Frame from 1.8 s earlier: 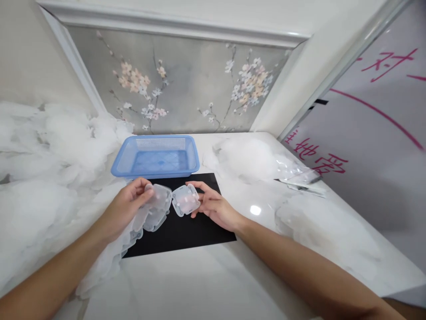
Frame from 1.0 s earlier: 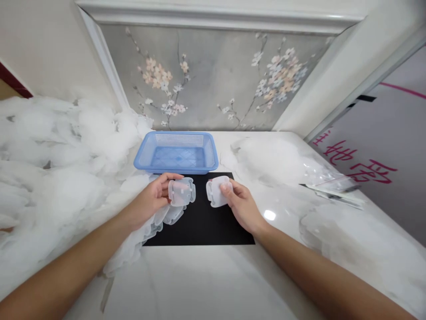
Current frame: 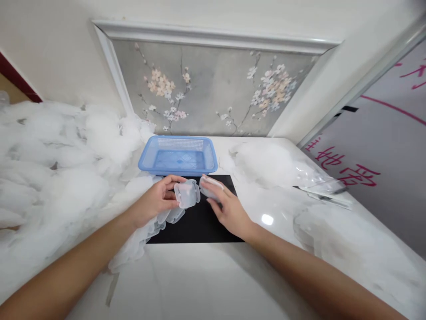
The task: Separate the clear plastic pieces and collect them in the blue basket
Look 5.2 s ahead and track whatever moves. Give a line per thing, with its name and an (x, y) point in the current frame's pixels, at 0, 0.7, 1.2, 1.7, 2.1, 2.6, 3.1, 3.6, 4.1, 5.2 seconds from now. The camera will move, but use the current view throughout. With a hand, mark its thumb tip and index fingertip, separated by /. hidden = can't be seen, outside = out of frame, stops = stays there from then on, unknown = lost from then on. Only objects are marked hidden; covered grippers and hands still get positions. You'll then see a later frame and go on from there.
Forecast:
blue plastic basket: (178, 156) (178, 156) (181, 156) (193, 154) stops
clear plastic piece: (211, 188) (197, 190) (204, 161) (204, 161) (204, 161) (204, 161) (204, 161) (204, 161) hidden hidden
clear plastic piece: (187, 194) (188, 182) (201, 157) (201, 157) (201, 157) (201, 157) (201, 157) (201, 157) hidden hidden
clear plastic piece: hidden hidden (177, 197) (186, 201) (200, 189) (203, 185) (204, 187) (201, 192) (194, 158) hidden
clear plastic piece: hidden (173, 213) (173, 200) (176, 206) (177, 194) (180, 187) (180, 188) (185, 195) (189, 155) hidden
left hand: (187, 203)/(186, 183) (171, 215)/(175, 208) (183, 198)/(180, 189) (184, 205)/(185, 191) (183, 184)/(179, 178) (174, 181)/(184, 176) (181, 180)/(178, 192) (184, 183)/(183, 200) (169, 210)/(176, 207) (180, 194)/(174, 196)
right hand: (206, 200)/(198, 185) (195, 170)/(192, 177) (195, 172)/(199, 172) (190, 196)/(189, 197) (207, 186)/(202, 181) (211, 193)/(200, 181) (214, 173)/(205, 179) (205, 181)/(198, 185) (197, 152)/(195, 145) (211, 178)/(216, 187)

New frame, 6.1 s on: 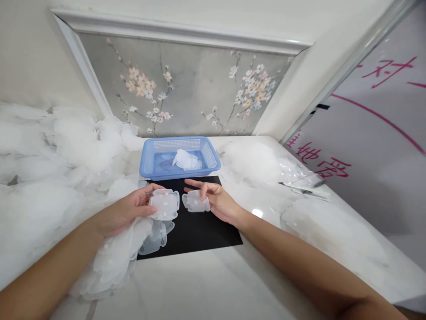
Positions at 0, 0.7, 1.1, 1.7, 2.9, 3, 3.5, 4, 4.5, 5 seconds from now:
clear plastic piece: (196, 201) (204, 212) (213, 211) (216, 206) (216, 209) (216, 209) (216, 204) (181, 162) hidden hidden
clear plastic piece: (164, 204) (176, 204) (191, 204) (194, 200) (216, 209) (216, 208) (215, 205) (178, 162) hidden hidden
clear plastic piece: hidden (170, 208) (168, 197) (169, 196) (186, 201) (189, 199) (192, 196) (172, 162) hidden hidden
clear plastic piece: hidden hidden hidden hidden hidden hidden (163, 223) (166, 203) (176, 207) (192, 189)
left hand: (162, 209)/(167, 193) (171, 202)/(171, 198) (166, 198)/(166, 183) (166, 196)/(170, 188) (155, 226)/(174, 216) (154, 232)/(174, 216) (164, 215)/(158, 216) (169, 206)/(170, 190) (169, 202)/(174, 197) (166, 208)/(175, 192)
right hand: (196, 195)/(205, 200) (183, 195)/(185, 196) (192, 195)/(196, 189) (201, 190)/(196, 182) (195, 192)/(193, 185) (197, 191)/(194, 184) (200, 185)/(197, 181) (177, 139)/(180, 146) (180, 204)/(186, 200) (199, 183)/(202, 185)

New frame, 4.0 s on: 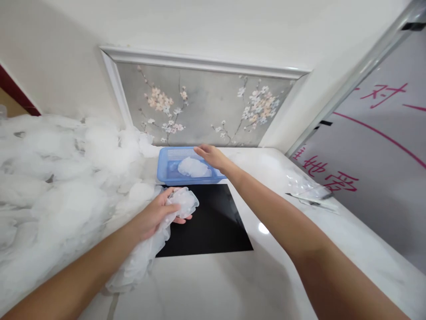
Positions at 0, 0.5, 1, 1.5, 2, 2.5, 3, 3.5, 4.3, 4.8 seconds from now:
clear plastic piece: (184, 202) (193, 207) (206, 192) (217, 204) (231, 217) (231, 218) (230, 221) (227, 226) hidden hidden
clear plastic piece: hidden hidden (187, 201) (189, 200) (199, 207) (200, 206) (199, 206) (196, 202) hidden hidden
clear plastic piece: hidden (170, 221) (166, 218) (166, 217) (169, 215) (167, 216) (167, 226) (168, 221) (179, 215) (191, 214)
left hand: (188, 204)/(187, 191) (188, 201)/(190, 198) (185, 206)/(191, 193) (177, 211)/(192, 192) (174, 216)/(192, 186) (183, 200)/(189, 193) (192, 204)/(190, 209) (190, 202)/(187, 192) (172, 200)/(184, 191) (188, 210)/(185, 199)
right hand: (194, 147)/(196, 153) (197, 203)/(201, 202) (214, 186)/(215, 189) (219, 178)/(225, 194) (205, 196)/(206, 197) (205, 199)/(204, 193) (206, 197)/(207, 200) (204, 210)/(206, 216) (250, 160)/(245, 151) (224, 180)/(221, 177)

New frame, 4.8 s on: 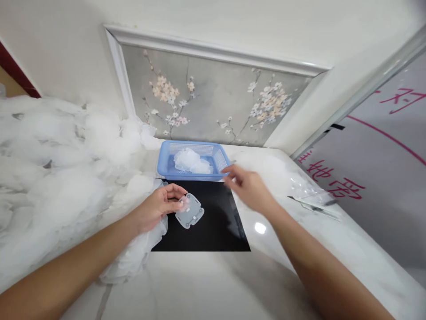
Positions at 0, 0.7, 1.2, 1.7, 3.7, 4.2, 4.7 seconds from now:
clear plastic piece: (190, 211) (191, 200) (200, 193) (201, 192) hidden hidden hidden
stack of clear plastic pieces: hidden hidden hidden (167, 212) (185, 225) (185, 221) (183, 218)
left hand: (187, 206)/(185, 195) (183, 203)/(186, 185) (164, 217)/(163, 220) (164, 199)/(154, 198) (191, 223)/(187, 204) (190, 219)/(187, 202) (187, 204)/(183, 198)
right hand: (226, 178)/(224, 175) (199, 202)/(198, 205) (209, 187)/(208, 193) (212, 184)/(211, 192) unknown

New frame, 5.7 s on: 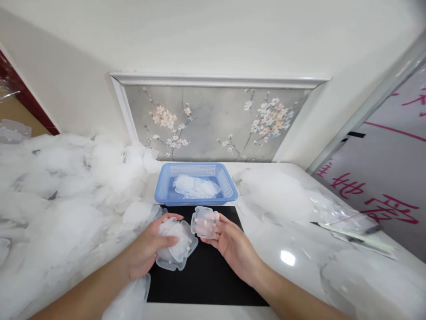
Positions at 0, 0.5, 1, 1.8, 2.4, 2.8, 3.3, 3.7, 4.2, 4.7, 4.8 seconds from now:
stack of clear plastic pieces: (175, 244) (174, 240) (174, 240) (180, 243) (176, 233) (176, 235) (178, 235) (175, 232) (178, 232) (181, 243) (181, 243)
bunch of clear plastic pieces: (205, 222) (205, 225) (208, 239) (223, 246) (235, 251) (229, 243) (214, 259) (227, 256) (231, 245) (214, 251) (214, 251)
left hand: (186, 238)/(182, 219) (181, 224)/(179, 216) (181, 224)/(179, 216) (177, 247)/(184, 214) (176, 236)/(175, 206) (169, 241)/(178, 208) (177, 238)/(180, 209) (165, 244)/(178, 209) (170, 248)/(181, 209) (182, 246)/(188, 216) (183, 244)/(188, 216)
right hand: (214, 220)/(208, 220) (218, 214)/(203, 216) (213, 231)/(212, 225) (197, 251)/(186, 237) (216, 216)/(214, 224) (221, 215)/(225, 231) (200, 241)/(197, 246) (211, 221)/(207, 221) (218, 215)/(217, 216) (207, 248)/(194, 228) (207, 246)/(192, 231)

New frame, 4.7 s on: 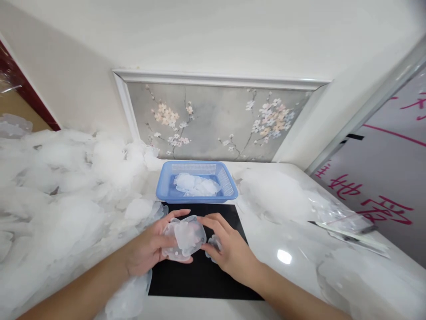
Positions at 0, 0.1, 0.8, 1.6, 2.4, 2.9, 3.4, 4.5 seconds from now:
stack of clear plastic pieces: (181, 239) (182, 239) (174, 234) (179, 230) (182, 236) (177, 231) (178, 230) hidden
bunch of clear plastic pieces: (214, 247) (214, 247) (223, 238) (238, 248) (218, 251) (233, 253) (234, 245) hidden
left hand: (183, 242)/(189, 213) (184, 240)/(189, 213) (170, 244)/(182, 210) (171, 245)/(178, 204) (180, 241)/(184, 206) (165, 250)/(183, 207) (176, 245)/(185, 208) (151, 224)/(149, 217)
right hand: (206, 245)/(194, 225) (207, 243)/(193, 227) (214, 227)/(207, 228) (218, 216)/(217, 214) (209, 241)/(195, 232) (212, 216)/(213, 217) (216, 214)/(219, 225) unknown

